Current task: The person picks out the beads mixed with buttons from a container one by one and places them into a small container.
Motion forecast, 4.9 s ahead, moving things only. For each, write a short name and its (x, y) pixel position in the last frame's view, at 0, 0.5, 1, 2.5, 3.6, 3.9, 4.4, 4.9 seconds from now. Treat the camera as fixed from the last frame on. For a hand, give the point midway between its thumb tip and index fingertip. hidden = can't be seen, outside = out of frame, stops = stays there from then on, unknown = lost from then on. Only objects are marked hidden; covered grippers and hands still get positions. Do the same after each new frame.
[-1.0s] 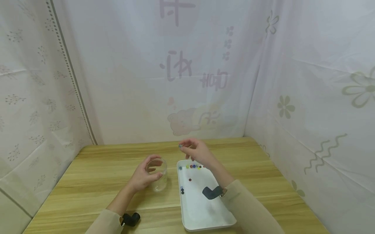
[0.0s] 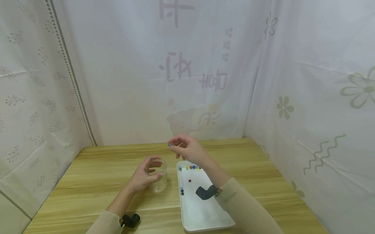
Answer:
light blue bead: (170, 145) (162, 150) (158, 156) hidden (156, 189) stops
right hand: (175, 147) (168, 153) (164, 158) (163, 159) (194, 150) (198, 151) (197, 156) (189, 164)

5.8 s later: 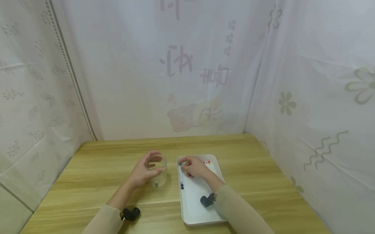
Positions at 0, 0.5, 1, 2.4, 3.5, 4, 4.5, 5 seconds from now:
light blue bead: (180, 164) (180, 164) (179, 166) (179, 167) (180, 164) (181, 159) (182, 156) (181, 152)
right hand: (186, 166) (187, 168) (187, 168) (186, 170) (186, 165) (187, 161) (187, 157) (187, 153)

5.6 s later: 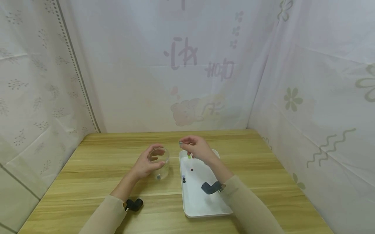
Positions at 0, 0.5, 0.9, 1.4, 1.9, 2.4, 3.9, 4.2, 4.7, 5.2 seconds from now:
light blue bead: (180, 143) (175, 138) (169, 139) (164, 145) (157, 150) hidden hidden hidden hidden hidden
right hand: (186, 145) (181, 140) (175, 141) (169, 146) (163, 152) (163, 152) (201, 146) (204, 151) (204, 157) (201, 158)

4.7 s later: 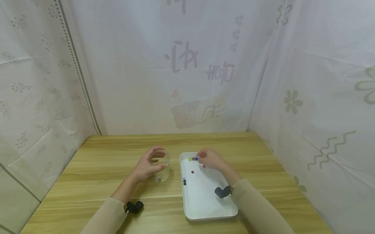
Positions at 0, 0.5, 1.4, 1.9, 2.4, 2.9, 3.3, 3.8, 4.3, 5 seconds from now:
pale translucent bead: hidden hidden (191, 163) (190, 161) (190, 155) (190, 150) (187, 147) (181, 146) (174, 147) (163, 150)
right hand: (204, 159) (201, 160) (198, 165) (196, 163) (196, 156) (196, 151) (193, 149) (187, 148) (179, 148) (169, 152)

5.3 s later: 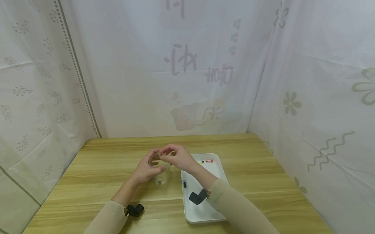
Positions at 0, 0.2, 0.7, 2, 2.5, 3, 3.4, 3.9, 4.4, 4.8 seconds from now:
right hand: (166, 156) (166, 158) (166, 158) (191, 153) (190, 159) (190, 167) (190, 169) (189, 170) (190, 167) (192, 164)

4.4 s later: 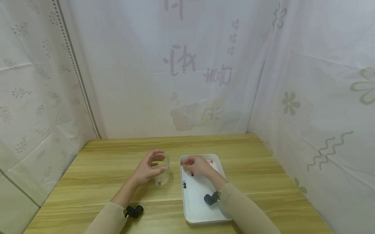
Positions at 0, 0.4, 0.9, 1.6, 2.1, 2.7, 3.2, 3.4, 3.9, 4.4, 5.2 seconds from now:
yellow-green bead: (184, 165) (186, 162) (186, 158) (182, 153) (174, 151) (165, 153) (159, 157) (158, 157) hidden hidden hidden
right hand: (190, 168) (192, 164) (193, 160) (188, 155) (180, 153) (170, 155) (165, 159) (164, 160) (163, 159) (174, 152) (190, 153)

